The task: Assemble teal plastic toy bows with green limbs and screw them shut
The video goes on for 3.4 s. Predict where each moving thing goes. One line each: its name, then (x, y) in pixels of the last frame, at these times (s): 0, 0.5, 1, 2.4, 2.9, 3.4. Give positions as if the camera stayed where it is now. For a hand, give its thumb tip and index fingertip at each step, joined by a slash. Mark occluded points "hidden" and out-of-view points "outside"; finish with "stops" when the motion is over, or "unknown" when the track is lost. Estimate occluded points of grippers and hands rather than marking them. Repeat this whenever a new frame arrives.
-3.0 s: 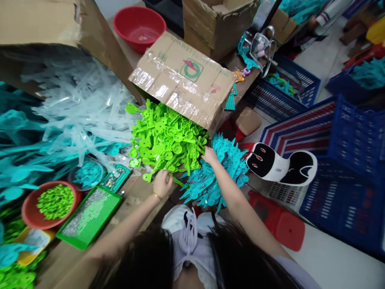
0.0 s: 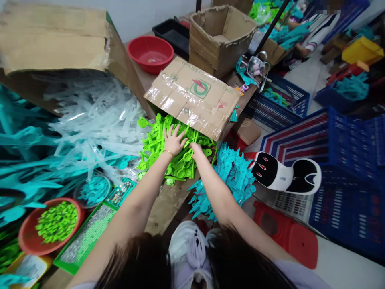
left hand: (186, 139)/(185, 132) (197, 143)/(200, 137) (199, 168)/(204, 160) unknown

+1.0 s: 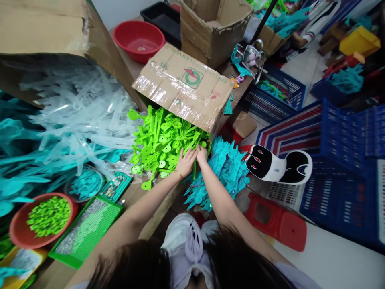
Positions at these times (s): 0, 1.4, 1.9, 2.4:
right hand: (196, 145)/(198, 144) (214, 182)/(214, 176) (286, 257)/(284, 248) outside

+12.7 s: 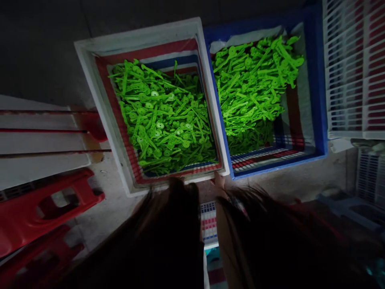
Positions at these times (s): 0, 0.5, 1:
white crate of green limbs with striped lining: hidden (162, 111) (171, 116)

